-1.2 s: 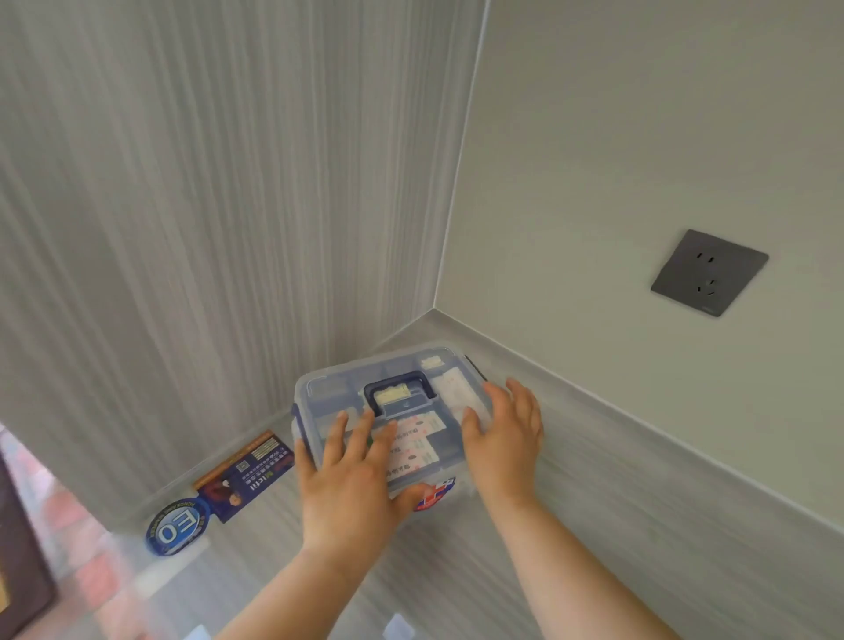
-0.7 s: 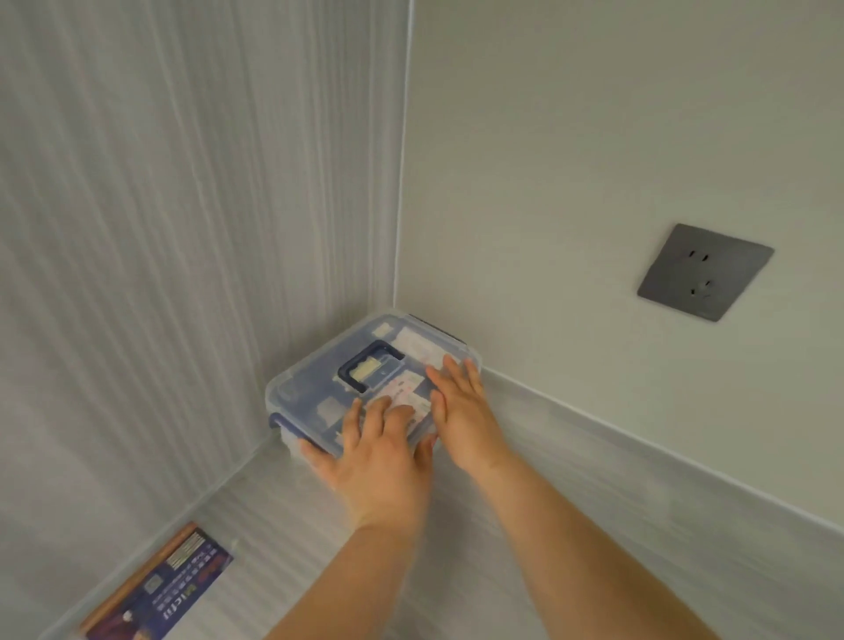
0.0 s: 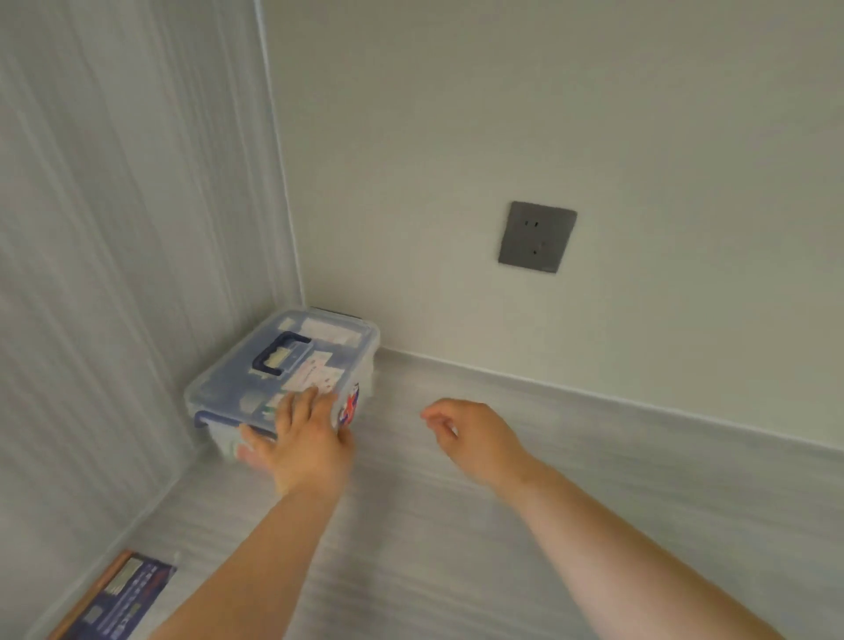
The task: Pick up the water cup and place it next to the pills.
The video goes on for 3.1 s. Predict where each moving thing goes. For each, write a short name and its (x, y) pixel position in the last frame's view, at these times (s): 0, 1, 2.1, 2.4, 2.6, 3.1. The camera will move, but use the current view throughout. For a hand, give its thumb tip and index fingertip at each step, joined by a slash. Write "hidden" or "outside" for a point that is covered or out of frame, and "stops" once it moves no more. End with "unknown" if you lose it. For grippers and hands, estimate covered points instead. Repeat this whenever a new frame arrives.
clear plastic medicine box with blue handle: (283, 376) hidden hidden hidden hidden (538, 587)
left hand: (337, 418)/(328, 385) outside outside outside outside outside
right hand: (433, 416)/(418, 410) outside outside outside outside outside

